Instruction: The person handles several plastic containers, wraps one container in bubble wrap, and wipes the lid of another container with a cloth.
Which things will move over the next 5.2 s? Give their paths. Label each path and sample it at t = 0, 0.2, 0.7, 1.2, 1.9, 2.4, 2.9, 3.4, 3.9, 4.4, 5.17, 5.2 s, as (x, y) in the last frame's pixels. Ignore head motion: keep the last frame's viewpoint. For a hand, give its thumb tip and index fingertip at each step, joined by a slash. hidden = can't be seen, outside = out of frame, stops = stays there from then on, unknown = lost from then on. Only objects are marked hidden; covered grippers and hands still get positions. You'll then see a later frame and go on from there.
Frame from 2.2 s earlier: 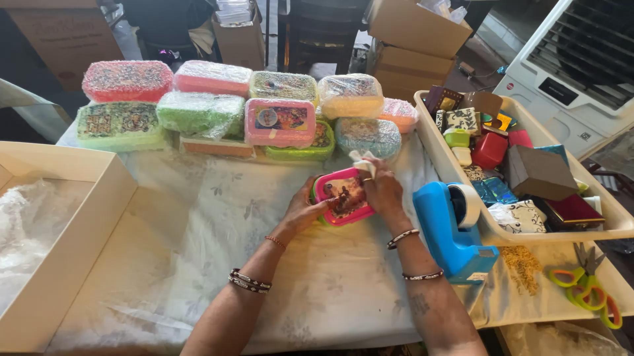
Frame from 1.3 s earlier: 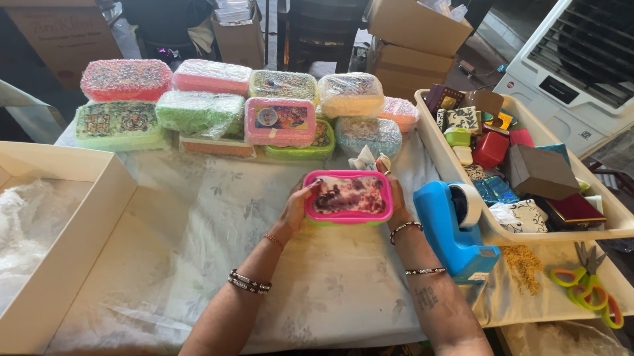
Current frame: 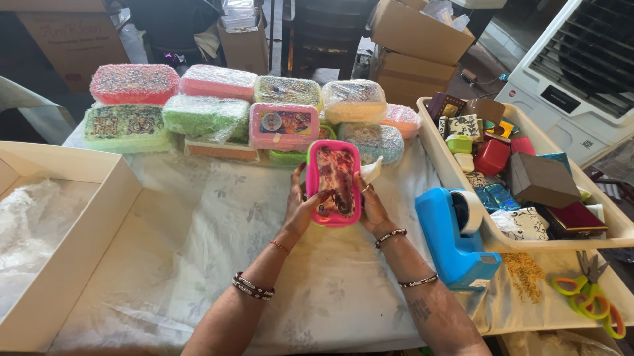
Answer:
pink and green lunch box with picture lid: (333, 183) (320, 172) (339, 188) (342, 198) (341, 202) (347, 181) (353, 190) (326, 170) (338, 195) (352, 192) stops
small white wiping cloth: (371, 171) (358, 176) (382, 165) (384, 165) (352, 174) (391, 172) (390, 161) (385, 164) (379, 180) (394, 178) stops
left hand: (327, 191)/(305, 160) (320, 183)/(286, 154) (312, 180)/(293, 162) (316, 187)/(311, 171) (335, 204)/(329, 181) (326, 189)/(317, 171) (326, 189)/(325, 181) (299, 175)/(293, 164) (318, 189)/(302, 168) (326, 198)/(303, 168) (294, 172)/(285, 160) (293, 172)/(285, 160)
right hand: (361, 174)/(344, 171) (342, 187)/(334, 180) (368, 174)/(365, 165) (376, 168)/(372, 170) (347, 192)/(350, 166) (396, 164)/(388, 163) (399, 161)/(375, 158) (382, 165)/(373, 166) (379, 188)/(390, 164) (382, 192)/(384, 172) (502, 315)/(499, 299) (520, 326)/(515, 308)

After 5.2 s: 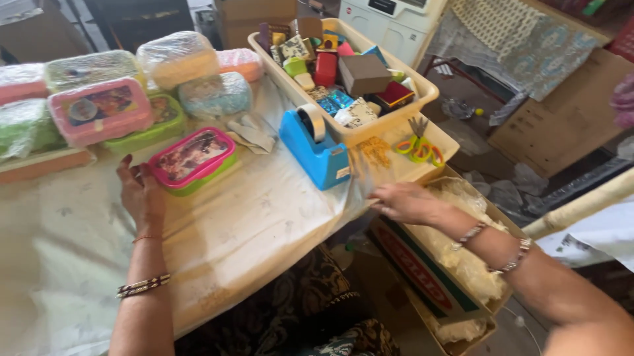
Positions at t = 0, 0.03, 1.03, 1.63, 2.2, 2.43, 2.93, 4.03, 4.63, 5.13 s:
clear bubble wrap sheet: hidden hidden (478, 191) (444, 193) (361, 239) (352, 235) (280, 229) (357, 261) (325, 277) (243, 252)
second clear bubble wrap piece: hidden hidden hidden hidden hidden hidden (385, 272) hidden hidden (387, 255)
left hand: (143, 165)/(128, 155) (142, 165)/(127, 156) (136, 172)/(127, 166) (332, 231)/(322, 200) (367, 259)/(363, 235) (360, 260)/(355, 230) (280, 237)/(280, 222) (382, 318)/(386, 283) (339, 291)/(338, 268) (269, 309)/(267, 294)
right hand: (373, 210)/(370, 199) (387, 212)/(383, 200) (507, 211)/(501, 198) (438, 229)/(443, 217) (408, 272)/(420, 215) (382, 302)/(373, 274) (410, 267)/(399, 252) (406, 283)/(401, 242) (389, 310)/(384, 240) (432, 233)/(427, 226)

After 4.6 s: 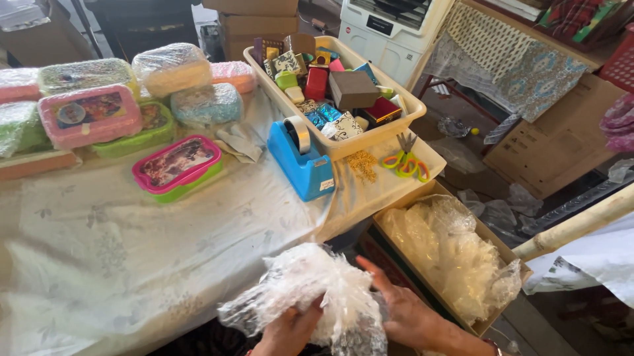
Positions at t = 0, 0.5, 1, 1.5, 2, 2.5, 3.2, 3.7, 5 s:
clear bubble wrap sheet: (297, 289) (224, 261) (203, 256) (83, 236) (293, 268) (297, 278) (248, 252) (9, 214) (51, 159)
second clear bubble wrap piece: hidden (364, 269) (364, 273) (401, 263) (356, 294) (396, 259) (451, 279) (417, 219) hidden
left hand: (312, 304)/(313, 281) (247, 320)/(246, 305) (234, 327)/(230, 304) outside/(235, 329) (316, 286)/(305, 255) (324, 294)/(308, 264) (274, 265)/(261, 235) (51, 203)/(7, 185) (101, 176)/(41, 145)
right hand: (358, 325)/(358, 253) (410, 248)/(405, 241) (422, 250)/(418, 248) (459, 238)/(450, 240) (379, 298)/(373, 254) (417, 253)/(408, 238) (451, 305)/(444, 284) (418, 248)/(418, 222) (135, 185)/(117, 160)

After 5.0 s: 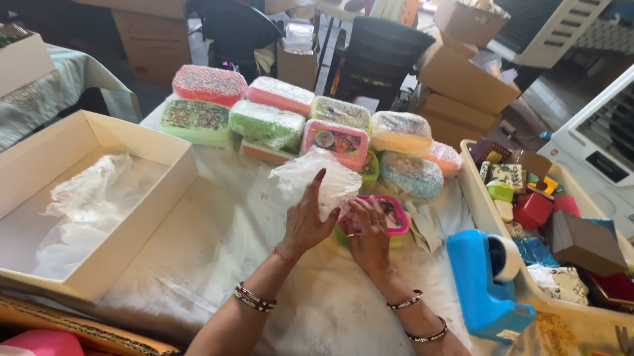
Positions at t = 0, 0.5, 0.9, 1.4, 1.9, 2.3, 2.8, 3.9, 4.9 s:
clear bubble wrap sheet: (317, 179) (336, 187) (334, 195) (335, 199) (336, 201) (345, 202) (344, 216) (330, 204) (352, 212)
left hand: (338, 207)/(318, 167) (359, 223)/(345, 180) (306, 184)/(275, 161) (322, 205)/(327, 192) (312, 197)/(305, 196) (303, 182)/(283, 167) (324, 200)/(319, 194) (272, 173)/(248, 159) (279, 188)/(261, 168)
right hand: (349, 224)/(352, 200) (361, 223)/(363, 212) (375, 218)/(375, 213) (360, 218)/(372, 201) (378, 210)/(379, 205) (405, 205)/(403, 200) (389, 206)/(390, 202) (387, 210)/(401, 202) (416, 205)/(403, 202)

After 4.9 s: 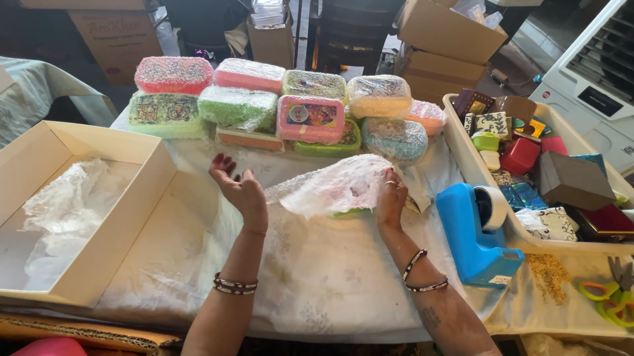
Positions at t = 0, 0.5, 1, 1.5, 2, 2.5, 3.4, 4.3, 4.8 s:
clear bubble wrap sheet: (329, 187) (309, 184) (310, 180) (310, 181) (316, 182) (314, 173) stops
left hand: (247, 174)/(225, 157) (334, 207)/(340, 198) (327, 203)/(336, 176) (302, 186)/(293, 184) (307, 188)/(303, 179) (339, 202)/(336, 193) (332, 196)/(325, 192) (323, 203)/(328, 172) (325, 201)/(321, 172)
right hand: (391, 169)/(378, 169) (344, 188)/(343, 180) (342, 190)/(337, 182) (331, 199)/(338, 179) (351, 181)/(351, 181) (360, 182)/(359, 180) (338, 195)/(340, 178) (344, 189)/(345, 181) (348, 187)/(348, 183)

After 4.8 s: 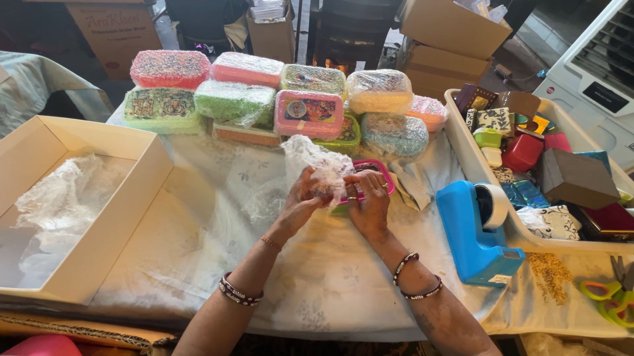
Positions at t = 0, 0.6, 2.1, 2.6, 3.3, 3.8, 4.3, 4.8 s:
clear bubble wrap sheet: (315, 168) (309, 171) (303, 175) (302, 177) (305, 170) (304, 169) (302, 166) (306, 171)
left hand: (325, 197)/(322, 168) (332, 211)/(327, 166) (331, 193)/(326, 200) (333, 191)/(322, 198) (326, 196)/(326, 166) (332, 203)/(311, 160) (313, 180)/(303, 156) (317, 180)/(321, 158)
right hand: (349, 184)/(348, 179) (339, 192)/(327, 178) (338, 186)/(341, 180) (343, 183)/(346, 182) (340, 189)/(339, 178) (338, 190)/(339, 183) (316, 206)/(326, 181) (345, 185)/(340, 180)

